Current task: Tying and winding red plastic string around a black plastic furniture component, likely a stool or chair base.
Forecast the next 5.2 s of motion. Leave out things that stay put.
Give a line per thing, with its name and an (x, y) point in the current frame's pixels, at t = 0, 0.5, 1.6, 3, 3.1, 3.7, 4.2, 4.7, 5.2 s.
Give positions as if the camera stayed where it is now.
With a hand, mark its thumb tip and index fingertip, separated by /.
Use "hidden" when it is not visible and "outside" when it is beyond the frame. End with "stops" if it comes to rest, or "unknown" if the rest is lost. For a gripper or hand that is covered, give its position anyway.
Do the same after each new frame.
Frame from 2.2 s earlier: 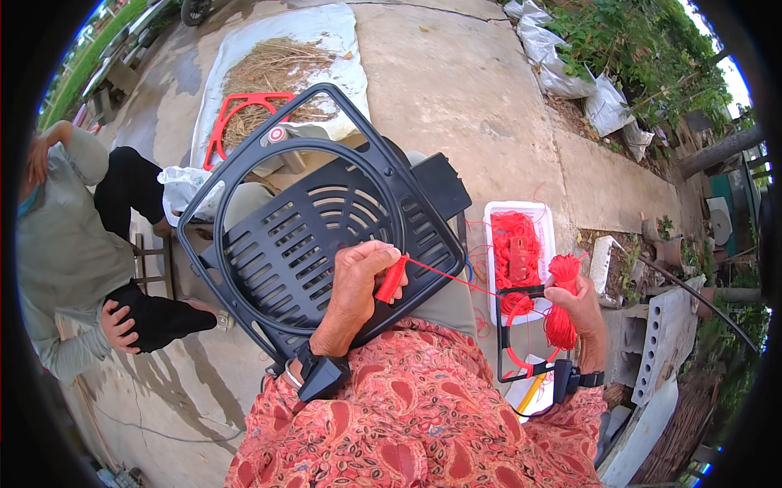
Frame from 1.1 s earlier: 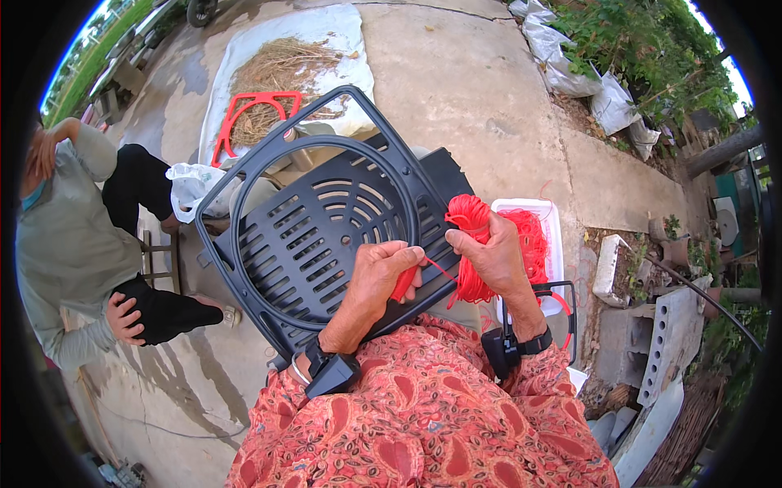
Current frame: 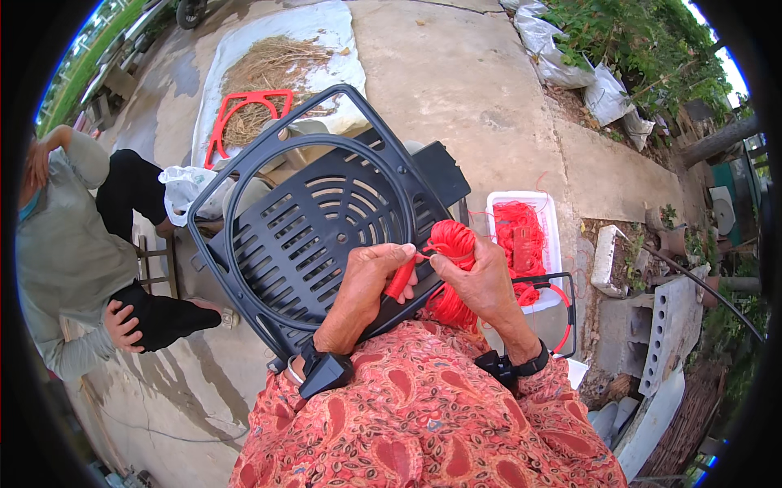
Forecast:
black plastic frame with ring: (320, 228) (324, 230) (284, 210) (312, 226) (308, 221) (305, 222) (299, 226) (295, 230) (290, 222)
bundle of red plastic string: (453, 272) (454, 275) (441, 312) (343, 211) (392, 230) (565, 304) (441, 239) (418, 252) (393, 236)
left hand: (409, 246)/(416, 264) (406, 254)/(416, 266) (393, 253)/(383, 261) (402, 257)/(397, 269) (397, 251)/(399, 265) (391, 239)/(399, 241) (388, 238)/(398, 248) (391, 241)/(397, 247) (392, 246)/(390, 247)
right hand: (438, 258)/(439, 243) (440, 264)/(440, 254) (446, 319)/(445, 292) (356, 195)/(351, 174) (441, 174)/(413, 173) (566, 273)/(555, 271) (425, 242)/(439, 222) (417, 264)/(420, 240) (405, 237)/(406, 203)

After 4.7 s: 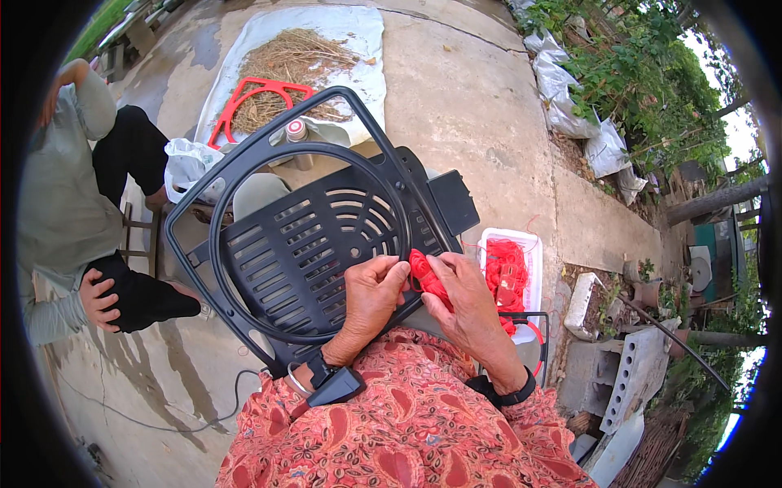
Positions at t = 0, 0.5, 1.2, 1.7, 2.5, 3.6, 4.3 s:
black plastic frame with ring: (310, 237) (306, 228) (330, 234) (332, 233) (339, 233) (314, 233) (318, 239)
bundle of red plastic string: (433, 281) (412, 262) (401, 249) (392, 218) (557, 324) (420, 276) (408, 267)
left hand: (406, 265)/(409, 271) (405, 270)/(402, 270) (413, 280)/(410, 288) (412, 285)/(410, 290) (415, 268)/(421, 274) (409, 269)/(410, 276) (409, 268)/(407, 278)
right hand: (428, 291)/(437, 270) (423, 264)/(431, 233) (374, 234)/(391, 217) (374, 220)/(387, 179) (571, 298)/(555, 300) (426, 266)/(424, 231) (392, 242)/(397, 228)

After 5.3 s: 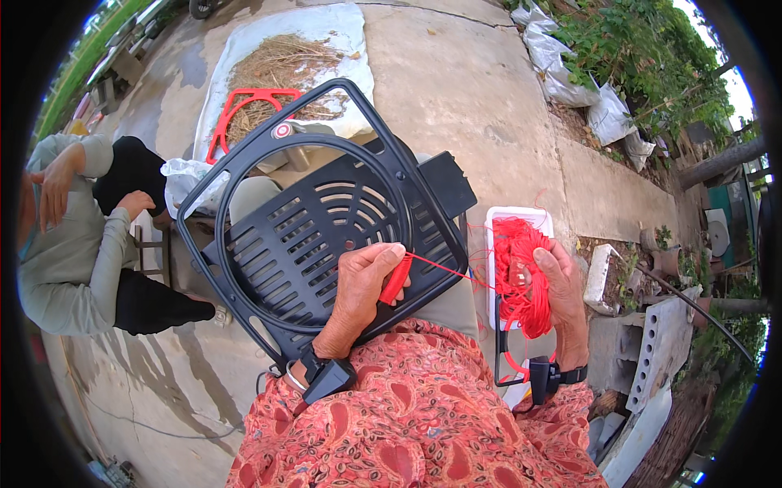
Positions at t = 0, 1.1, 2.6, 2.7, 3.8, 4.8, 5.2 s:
black plastic frame with ring: (316, 228) (308, 230) (307, 239) (308, 242) (322, 228) (301, 235) (302, 237)
bundle of red plastic string: (529, 284) (430, 269) (364, 222) (358, 222) (506, 269) (442, 269) (420, 255)
right hand: (539, 249)/(528, 241) (434, 268)/(435, 238) (333, 225)/(344, 202) (330, 229)/(340, 204) (509, 261)/(504, 241) (433, 269)/(450, 251) (419, 264)/(430, 239)

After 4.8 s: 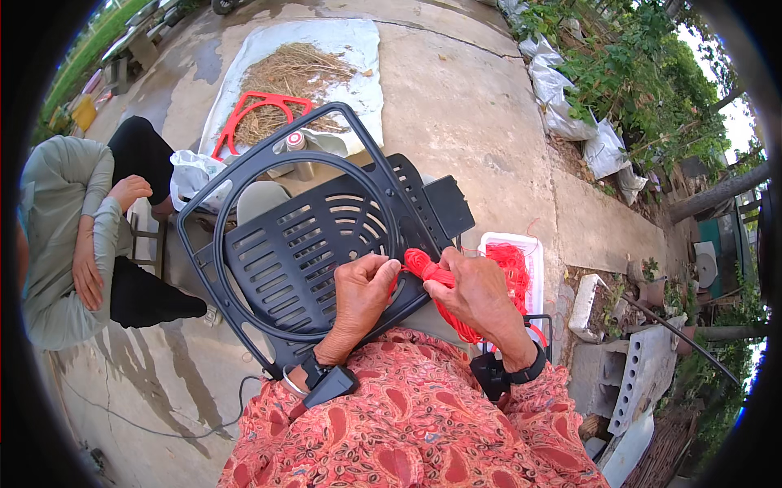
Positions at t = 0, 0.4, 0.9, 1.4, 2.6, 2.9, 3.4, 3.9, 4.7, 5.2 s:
black plastic frame with ring: (309, 242) (310, 244) (293, 241) (327, 230) (339, 225) (339, 228) (344, 227) (356, 216) (356, 247) (340, 218)
bundle of red plastic string: (442, 287) (424, 271) (398, 255) (424, 280) (504, 298) (526, 296) (501, 306) (500, 277) (497, 300) (539, 299)
left hand: (396, 262)/(397, 268) (401, 271)/(400, 277) (391, 272)/(385, 275) (409, 277)/(402, 281) (419, 264)/(422, 274) (416, 269)/(421, 279) (425, 265)/(427, 280) (439, 229)/(451, 248) (442, 270)/(447, 291) (428, 263)/(429, 280)
right hand: (434, 286)/(451, 270) (422, 279)/(435, 257) (408, 271)/(409, 247) (401, 250)/(411, 234) (530, 265)/(511, 268) (567, 265)/(541, 270) (516, 277)/(509, 276) (498, 258)/(495, 249) (495, 281)/(495, 277) (559, 268)/(549, 260)

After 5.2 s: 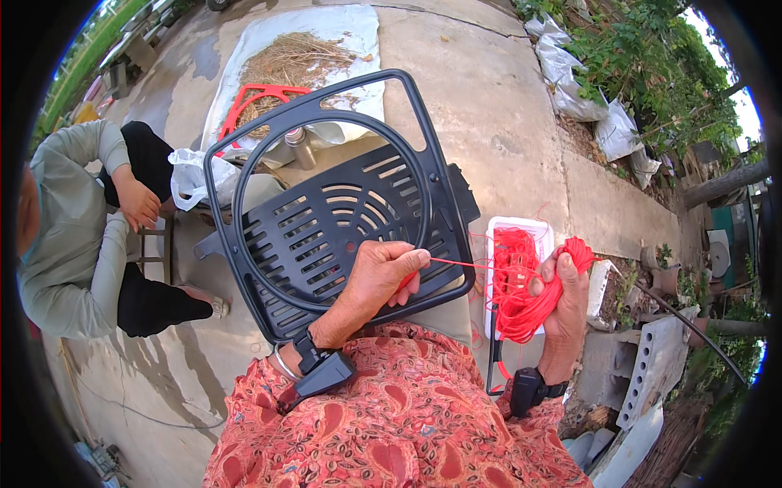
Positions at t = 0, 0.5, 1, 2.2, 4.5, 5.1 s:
black plastic frame with ring: (334, 209) (312, 210) (292, 209) (298, 202) (293, 211) (298, 207)
bundle of red plastic string: (544, 292) (506, 266) (589, 288) (430, 266) (600, 361) (457, 267)
left hand: (426, 253)/(427, 270) (396, 229)/(399, 247) (384, 217)/(390, 235) (412, 245)/(398, 259) (388, 226)/(381, 247) (388, 224)/(388, 240)
right hand: (566, 258)/(556, 249) (528, 256)/(524, 237) (612, 276)/(603, 268) (434, 269)/(442, 250) (608, 336)/(603, 333) (445, 256)/(447, 232)

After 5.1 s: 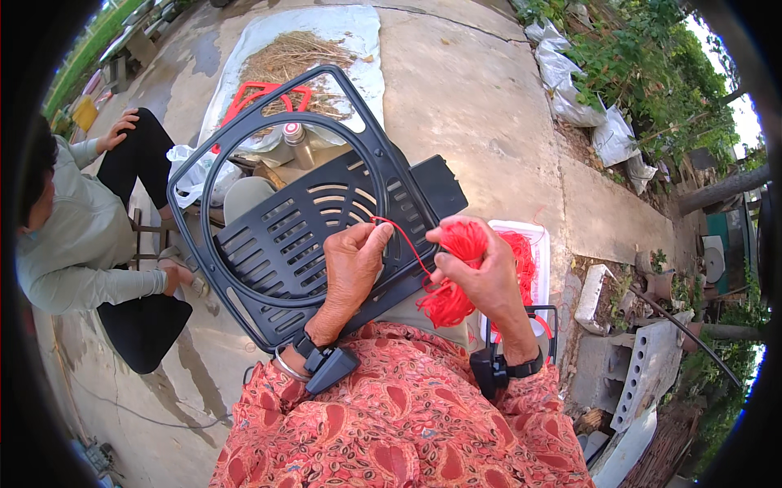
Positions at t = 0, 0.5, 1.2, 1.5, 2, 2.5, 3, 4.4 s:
bundle of red plastic string: (456, 271) (460, 280) (446, 286) (440, 292) (408, 263) (399, 256) (364, 218) (451, 276)
left hand: (387, 227)/(387, 242) (387, 232)/(390, 232) (402, 241)/(400, 260) (401, 246)/(391, 256) (394, 249)/(386, 258) (399, 254)/(390, 259) (401, 256)/(391, 260) (383, 225)/(386, 229)
right hand: (444, 260)/(446, 235) (443, 263)/(448, 260) (429, 272)/(450, 239) (438, 291)/(447, 267) (418, 264)/(414, 230) (396, 232)/(402, 212) (346, 211)/(355, 193) (446, 271)/(441, 250)

